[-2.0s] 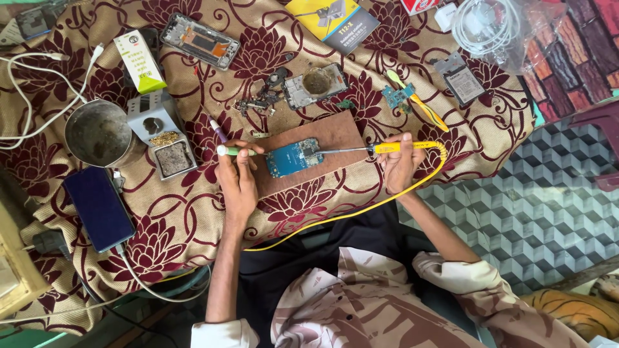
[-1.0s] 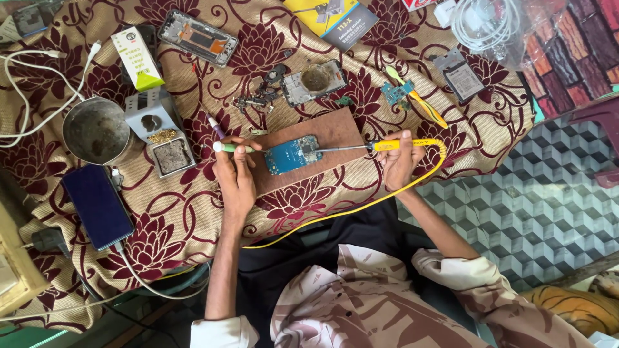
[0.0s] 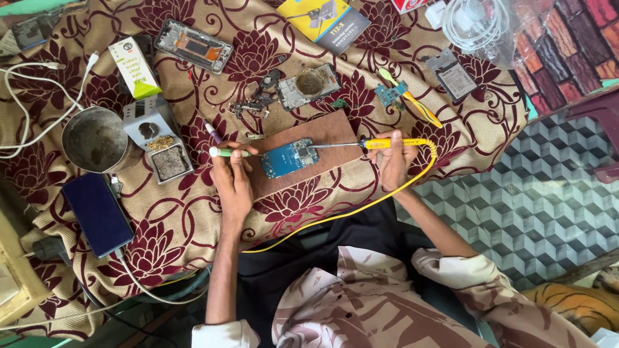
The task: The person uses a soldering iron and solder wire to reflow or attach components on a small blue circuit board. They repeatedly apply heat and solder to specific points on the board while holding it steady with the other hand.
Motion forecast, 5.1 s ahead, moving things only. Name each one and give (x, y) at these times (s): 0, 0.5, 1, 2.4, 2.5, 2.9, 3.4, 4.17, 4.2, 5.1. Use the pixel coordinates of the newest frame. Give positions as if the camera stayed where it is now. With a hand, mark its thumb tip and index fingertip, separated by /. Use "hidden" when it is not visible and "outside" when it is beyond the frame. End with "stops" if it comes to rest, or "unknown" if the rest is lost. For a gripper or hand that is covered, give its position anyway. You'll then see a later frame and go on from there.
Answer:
yellow soldering iron: (377, 144) (378, 143) (377, 130) (362, 157) (355, 154) (346, 150) (334, 149) (343, 161) (343, 161) (339, 92)
left hand: (234, 146)/(240, 141) (235, 146)/(240, 141) (232, 145)/(236, 140) (229, 151)/(235, 147) (229, 153)/(235, 149) (232, 156)/(238, 152) (227, 158)/(234, 152) (228, 154)/(236, 148) (229, 154)/(237, 148) (221, 144)/(230, 136)
right hand: (399, 126)/(377, 132) (397, 124)/(377, 131) (394, 124)/(377, 118) (372, 150)/(366, 151) (363, 148)/(360, 149) (330, 148)/(347, 154) (323, 145)/(332, 145) (340, 153)/(353, 163) (340, 153)/(354, 163) (331, 78)/(340, 92)

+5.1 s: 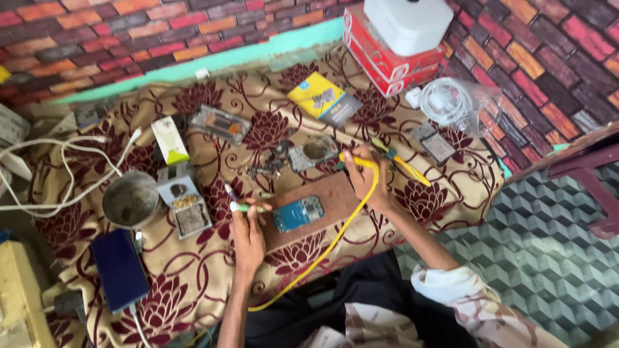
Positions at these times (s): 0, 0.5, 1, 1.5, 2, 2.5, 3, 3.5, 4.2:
yellow soldering iron: (350, 159) (356, 158) (362, 165) (382, 190) (375, 188) (378, 188) (375, 186) (380, 186) (377, 181)
green screwdriver with white cap: (250, 208) (252, 206) (249, 208) (251, 204) (248, 201) (249, 200) (247, 198) (247, 198) (246, 192)
left hand: (250, 202)/(258, 196) (252, 202)/(261, 194) (255, 205)/(259, 202) (253, 203)/(258, 197) (251, 198)/(257, 192) (252, 198)/(258, 193) (249, 196)/(255, 192) (251, 196)/(256, 192) (249, 190)/(254, 186)
right hand: (343, 148)/(350, 159) (344, 146)/(349, 155) (366, 169)/(366, 162) (403, 171)/(384, 178) (394, 171)/(375, 175) (395, 172)/(377, 177) (394, 168)/(377, 173) (400, 166)/(380, 172) (398, 168)/(382, 173)

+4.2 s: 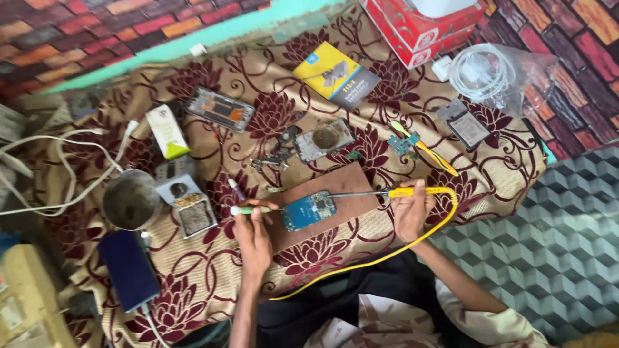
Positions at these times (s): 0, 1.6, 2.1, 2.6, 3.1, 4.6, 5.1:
yellow soldering iron: (399, 192) hidden (425, 188) (417, 207) (418, 209) (377, 147) (384, 161)
green screwdriver with white cap: (251, 210) hidden (272, 203) (265, 217) (261, 221) (249, 223) (251, 223)
left hand: (255, 208)/(260, 202) (273, 163)/(275, 156) (271, 192)/(276, 182) (268, 212)/(274, 200) (264, 219)/(270, 209) (249, 217)/(258, 208) (251, 218)/(258, 210)
right hand: (425, 179)/(405, 182) (458, 122)/(435, 128) (456, 158)/(435, 163) (446, 179)/(423, 186) (451, 187)/(428, 192) (381, 134)/(374, 137) (393, 151)/(383, 148)

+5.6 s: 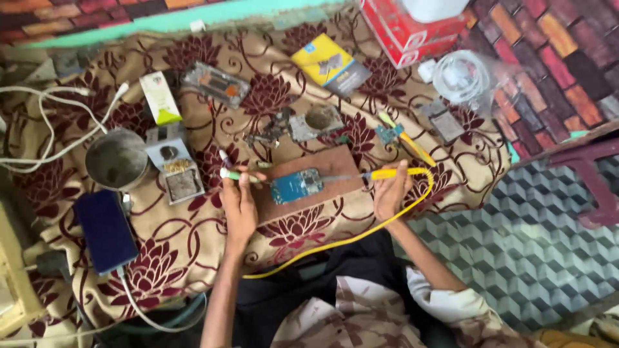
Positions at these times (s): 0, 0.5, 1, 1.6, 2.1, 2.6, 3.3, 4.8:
yellow soldering iron: (383, 174) (384, 177) (380, 180) (384, 179) (381, 181) (368, 178) (349, 172) (357, 126)
right hand: (411, 153)/(388, 161) (410, 161)/(389, 166) (400, 161)/(383, 171) (404, 161)/(392, 169) (397, 161)/(388, 170) (380, 163)/(374, 173) (339, 159)/(355, 176) (353, 115)/(353, 127)

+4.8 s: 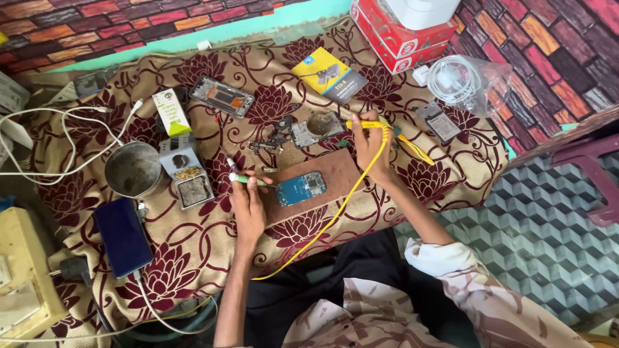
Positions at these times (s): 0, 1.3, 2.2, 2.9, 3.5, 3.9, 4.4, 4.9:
yellow soldering iron: (358, 125) (373, 156) (385, 174) (378, 171) (385, 173) (383, 172) (380, 172) (376, 173)
right hand: (353, 115)/(354, 126) (377, 154)/(369, 146) (402, 161)/(385, 162) (391, 164)/(377, 163) (402, 165)/(387, 166) (401, 157)/(385, 160) (396, 159)/(380, 163) (386, 160)/(376, 169)

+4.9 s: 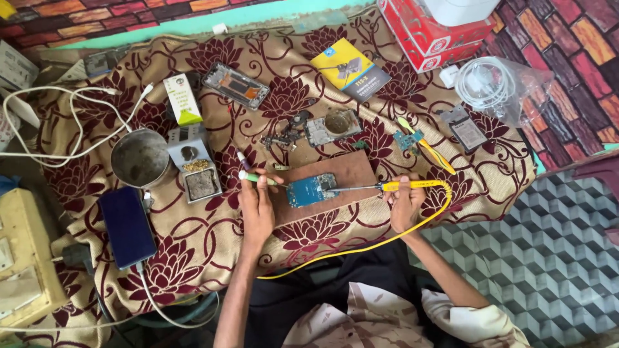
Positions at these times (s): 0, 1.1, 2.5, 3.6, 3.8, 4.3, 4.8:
yellow soldering iron: (393, 186) (378, 169) (364, 180) (374, 130) (363, 123) (399, 157) (395, 182)
right hand: (405, 172)/(393, 181) (381, 159)/(384, 163) (357, 179)/(367, 184) (372, 122)/(374, 132) (360, 114)/(362, 122) (417, 147)/(403, 149) (413, 171)/(395, 176)

